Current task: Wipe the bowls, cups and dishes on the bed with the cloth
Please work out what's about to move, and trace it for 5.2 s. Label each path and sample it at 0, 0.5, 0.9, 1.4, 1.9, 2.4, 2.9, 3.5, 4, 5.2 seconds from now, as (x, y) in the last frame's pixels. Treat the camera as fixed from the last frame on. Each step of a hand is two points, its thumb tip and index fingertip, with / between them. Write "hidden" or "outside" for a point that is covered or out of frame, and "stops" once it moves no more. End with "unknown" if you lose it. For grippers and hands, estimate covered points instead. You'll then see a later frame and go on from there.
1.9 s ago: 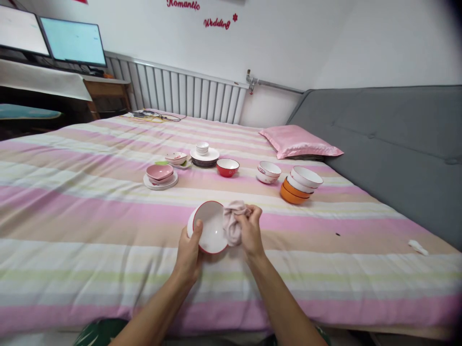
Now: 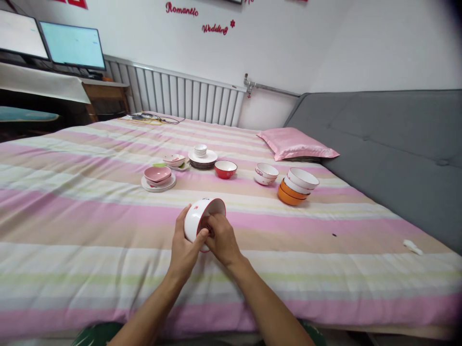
white bowl with red rim: (204, 220) (204, 239) (200, 226) (197, 225) (199, 222) (199, 217) (198, 218) (210, 227) (196, 235) (190, 229)
pale pink cloth: (211, 223) (209, 217) (205, 216) (201, 214) (202, 225) (203, 236) (213, 207) (199, 219) (204, 207) (218, 222)
left hand: (206, 227)/(190, 206) (198, 220)/(199, 211) (204, 227)/(193, 207) (193, 219)/(189, 203) (199, 224)/(190, 201) (193, 226)/(182, 200) (176, 215)/(183, 204) (201, 224)/(196, 208) (198, 231)/(191, 209) (175, 233)/(173, 206)
right hand: (205, 231)/(202, 229) (205, 230)/(194, 227) (207, 225)/(200, 216) (209, 221)/(197, 221) (212, 222)/(203, 208) (209, 241)/(190, 233) (222, 217)/(217, 203) (211, 227)/(196, 219) (212, 229)/(187, 217) (208, 220)/(204, 222)

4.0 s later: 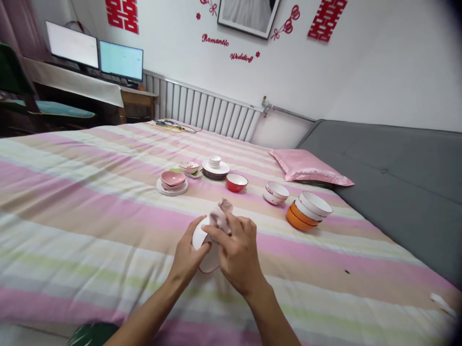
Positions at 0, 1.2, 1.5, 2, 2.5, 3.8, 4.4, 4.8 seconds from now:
white bowl with red rim: (207, 244) (203, 237) (209, 231) (210, 254) (208, 242) (217, 243) (211, 239) (208, 231)
pale pink cloth: (221, 217) (229, 235) (233, 232) (228, 233) (236, 228) (229, 228) (218, 229) (218, 240)
left hand: (210, 240)/(206, 216) (190, 239)/(190, 211) (201, 235)/(190, 210) (211, 260)/(216, 226) (198, 246)/(204, 220) (213, 241)/(216, 227) (208, 233)/(209, 222) (214, 240)/(204, 219)
right hand: (226, 241)/(205, 225) (220, 231)/(215, 232) (221, 229)/(218, 227) (234, 242)/(218, 228) (228, 227)/(224, 221) (228, 229)/(229, 218) (224, 231)/(212, 229) (217, 235)/(211, 228)

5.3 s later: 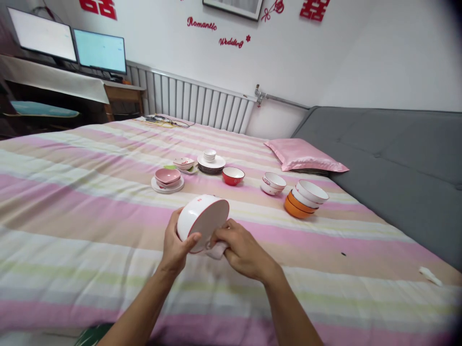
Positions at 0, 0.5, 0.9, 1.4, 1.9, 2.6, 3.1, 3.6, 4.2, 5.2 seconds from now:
white bowl with red rim: (203, 221) (199, 219) (207, 226) (211, 229) (206, 227) (211, 232) (208, 236) (213, 249) (202, 237) (204, 251)
pale pink cloth: (217, 250) (245, 212) (247, 207) (244, 219) (240, 216) (243, 207) (226, 223) (225, 232) (231, 227) (221, 241)
left hand: (197, 229)/(190, 207) (172, 214)/(184, 209) (185, 221)/(192, 211) (190, 221)/(196, 216) (185, 216)/(192, 212) (203, 226)/(204, 217) (222, 243)/(209, 220) (217, 254)/(216, 231) (195, 248)/(193, 219) (212, 261)/(215, 228)
right hand: (229, 247)/(211, 247) (250, 217)/(244, 204) (257, 202)/(252, 199) (252, 203)/(242, 207) (241, 222)/(242, 212) (243, 212)/(250, 193) (236, 228)/(222, 211) (223, 240)/(207, 226) (214, 230)/(213, 221) (219, 235)/(208, 228)

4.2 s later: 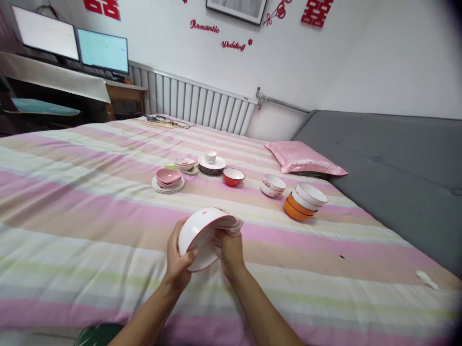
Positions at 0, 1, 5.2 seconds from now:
white bowl with red rim: (204, 237) (207, 251) (271, 169)
pale pink cloth: (232, 228) (223, 241) (231, 204)
red floral bowl: (233, 177) (233, 177) (219, 180)
left hand: (198, 248)/(195, 219) (214, 261)/(217, 228) (207, 183)/(211, 183)
right hand: (216, 230)/(215, 221) (222, 235)/(211, 228) (228, 184)/(225, 188)

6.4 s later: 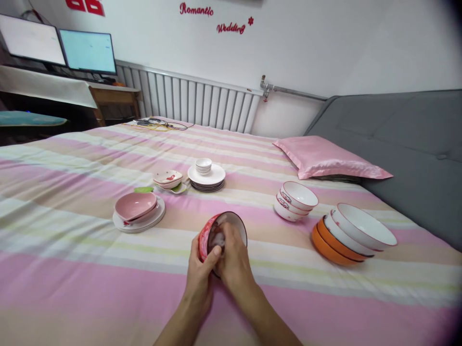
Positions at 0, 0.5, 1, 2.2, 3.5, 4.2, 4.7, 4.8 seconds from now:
pale pink cloth: (218, 237) (229, 225) (220, 233) hidden hidden (256, 236) (223, 237) (238, 233)
red floral bowl: (220, 241) (217, 243) (230, 249) (212, 237) (208, 238) (202, 235) (206, 241) (218, 254)
left hand: (218, 246)/(210, 228) (211, 241)/(208, 226) (215, 248)/(216, 228) (215, 253)/(200, 224) (221, 274)/(193, 227) (215, 251)/(188, 221) (217, 257)/(210, 231) (232, 272)/(223, 238)
right hand: (216, 250)/(214, 232) (228, 236)/(235, 219) (221, 249)/(222, 239) (208, 251)/(203, 243) (216, 255)/(199, 246) (261, 238)/(256, 221) (213, 242)/(212, 224) (230, 229)/(228, 217)

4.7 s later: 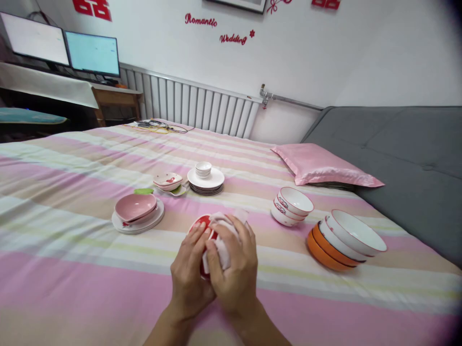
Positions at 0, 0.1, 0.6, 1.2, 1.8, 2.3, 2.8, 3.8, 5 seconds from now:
pale pink cloth: (224, 238) (238, 234) (239, 236) (208, 241) (253, 229) (236, 239) (225, 238) (236, 219) (252, 229)
red floral bowl: (207, 242) (219, 255) (231, 259) (215, 249) (236, 265) (197, 241) (196, 233) (191, 238) (204, 242)
left hand: (218, 258)/(212, 232) (231, 273)/(224, 239) (234, 279)/(229, 241) (219, 265)/(207, 231) (226, 295)/(221, 240) (176, 248)/(175, 229) (180, 241)/(182, 226) (172, 242)/(176, 231) (193, 243)/(206, 234)
right hand: (214, 243)/(214, 226) (231, 231)/(229, 219) (241, 229)/(226, 224) (204, 262)/(191, 251) (252, 222)/(240, 222) (233, 226)/(233, 244) (233, 223)/(227, 213) (246, 216)/(238, 208) (265, 221)/(273, 214)

